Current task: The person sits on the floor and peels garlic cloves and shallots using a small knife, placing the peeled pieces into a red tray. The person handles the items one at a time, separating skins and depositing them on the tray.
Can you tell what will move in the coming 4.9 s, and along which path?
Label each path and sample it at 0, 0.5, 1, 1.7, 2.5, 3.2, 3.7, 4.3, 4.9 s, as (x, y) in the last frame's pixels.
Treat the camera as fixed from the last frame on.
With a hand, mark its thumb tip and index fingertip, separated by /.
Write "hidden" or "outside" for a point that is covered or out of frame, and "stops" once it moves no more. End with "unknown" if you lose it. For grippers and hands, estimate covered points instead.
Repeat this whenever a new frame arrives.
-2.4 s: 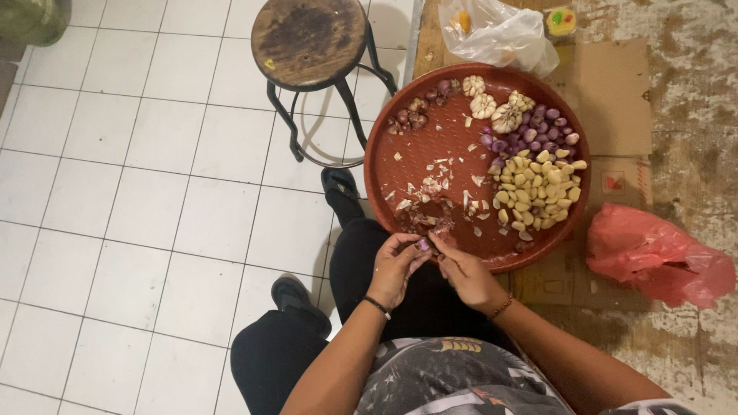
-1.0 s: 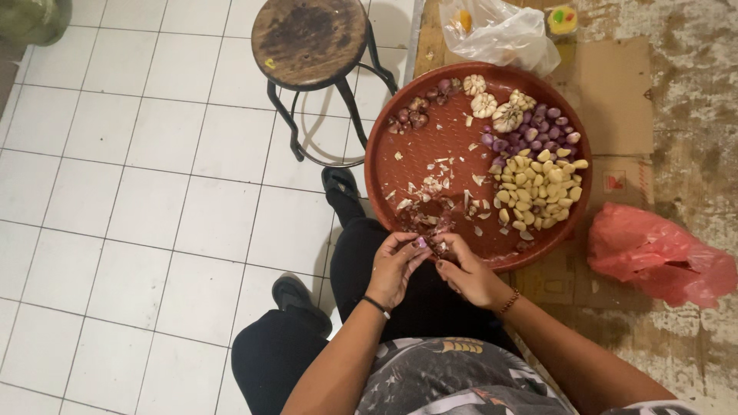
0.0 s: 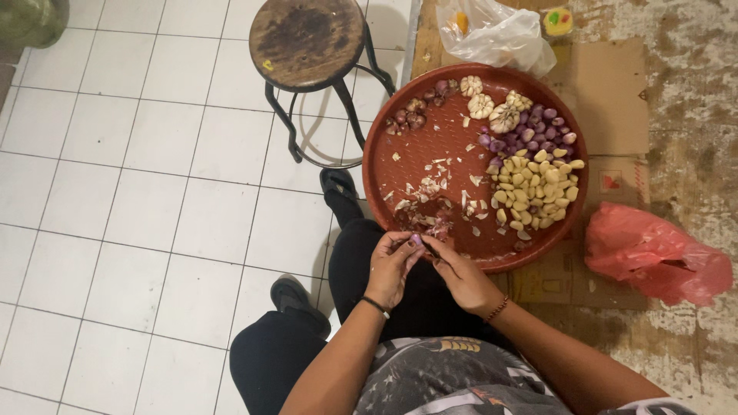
right hand: (437, 264)/(425, 236) (442, 265)/(429, 236) (446, 263)/(430, 237) (449, 257)/(439, 229) (441, 272)/(430, 240) (442, 271)/(428, 238) stops

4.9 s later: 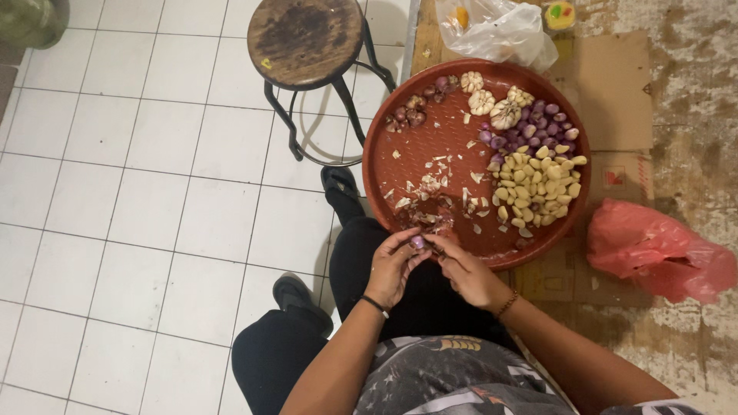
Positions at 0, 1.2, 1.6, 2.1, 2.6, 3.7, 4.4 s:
small knife with black and blue handle: (435, 249) (444, 244) (428, 254) (426, 249) (425, 250) (427, 248) (453, 228)
right hand: (444, 259)/(425, 234) (448, 255)/(440, 230) (432, 268)/(426, 227) (436, 262)/(426, 230) (436, 265)/(425, 231) (440, 264)/(429, 232) (459, 240)/(455, 215)

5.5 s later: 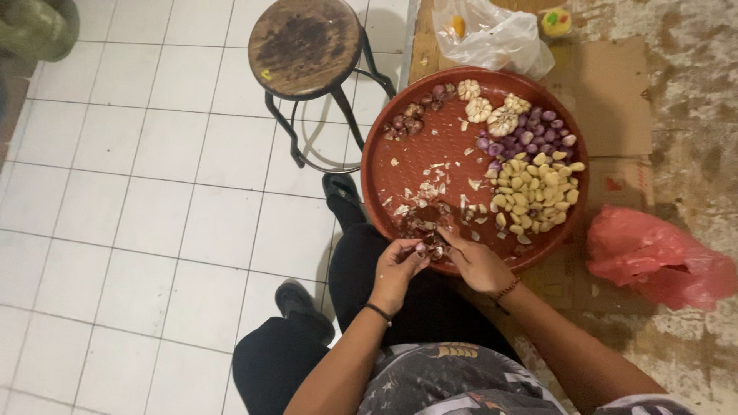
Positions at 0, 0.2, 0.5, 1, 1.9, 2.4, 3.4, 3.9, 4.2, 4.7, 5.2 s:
small knife with black and blue handle: (444, 239) (455, 229) (452, 218) (470, 221) stops
garlic bulb: (503, 122) (503, 122) (503, 122) (503, 122) (493, 109) (497, 108) (327, 301) (320, 331) (330, 329) (346, 299) (396, 274)
left hand: (421, 253)/(421, 244) (418, 250)/(416, 238) (418, 240)/(419, 235) (421, 248)/(417, 230) (408, 226)/(412, 218) (407, 224)/(414, 216) (319, 279)/(339, 275) (312, 298)/(336, 306) (321, 296)/(345, 304) (342, 279)/(352, 274) (385, 248)/(401, 253)
right hand: (448, 250)/(439, 227) (450, 239)/(455, 210) (453, 228)/(455, 208) (433, 258)/(425, 222) (495, 119)/(506, 91) (496, 109)/(504, 91) (340, 298)/(333, 248) (325, 318)/(308, 273) (337, 316)/(324, 273) (367, 266)/(349, 261) (394, 248)/(384, 225)

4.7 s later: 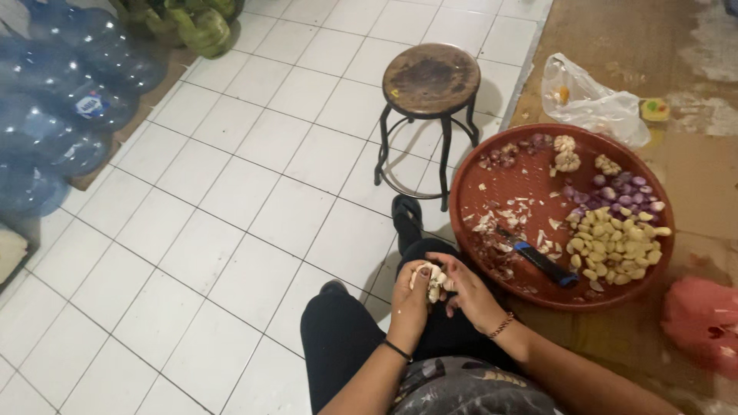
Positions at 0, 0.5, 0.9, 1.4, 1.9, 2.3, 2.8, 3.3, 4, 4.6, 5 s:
garlic bulb: (431, 281) (486, 266) (488, 248) (499, 255) (491, 246) (497, 252) (503, 253) (494, 257) (489, 251) (484, 236) (484, 235)
left hand: (425, 269)/(433, 268) (469, 253)/(480, 263) (467, 244)/(483, 255) (492, 248)/(494, 248) (475, 244)/(485, 245) (490, 248)/(493, 247) (490, 249)/(498, 246) (482, 249)/(492, 248) (481, 247)/(484, 244) (470, 241)/(475, 240) (475, 241)/(482, 242)
right hand: (451, 263)/(430, 258) (479, 254)/(472, 233) (504, 247)/(494, 233) (500, 249)/(487, 246) (503, 253)/(488, 246) (499, 251)/(484, 246) (516, 247)/(485, 251) (503, 259)/(484, 271) (483, 265)/(471, 265) (509, 237)/(503, 239) (512, 182)/(515, 181)

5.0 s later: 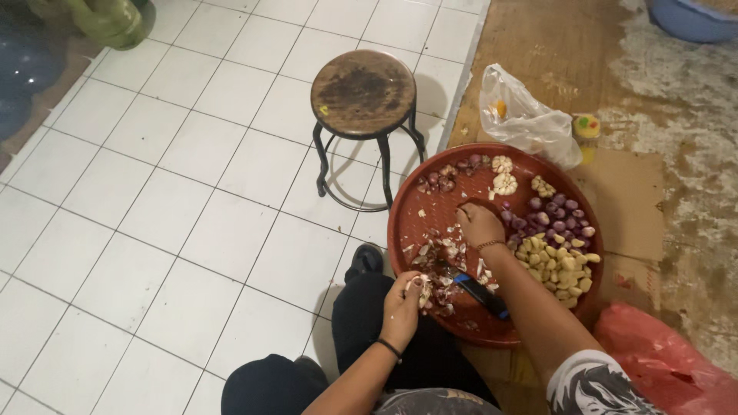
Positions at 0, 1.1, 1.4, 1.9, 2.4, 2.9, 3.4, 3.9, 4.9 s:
garlic bulb: (422, 289) (436, 311) (430, 307) (428, 308) (425, 309) (425, 306) (427, 312) (419, 307) (420, 306)
loose unpeeled garlic cloves: (464, 213) (479, 219) stops
left hand: (418, 281)/(425, 280) (422, 295)/(424, 293) (425, 295)/(432, 295) (415, 291)/(425, 298) (419, 290)/(420, 300) (419, 288)/(424, 300) (416, 288)/(426, 295) (411, 287)/(419, 295) (414, 287)/(414, 299)
right hand: (458, 209)/(461, 207) (444, 294)/(427, 287) (430, 301)/(426, 288) (447, 297)/(429, 294) (432, 300)/(428, 291) (427, 301)/(426, 291) (437, 283)/(425, 290) (421, 295)/(421, 286) (423, 291)/(417, 286)

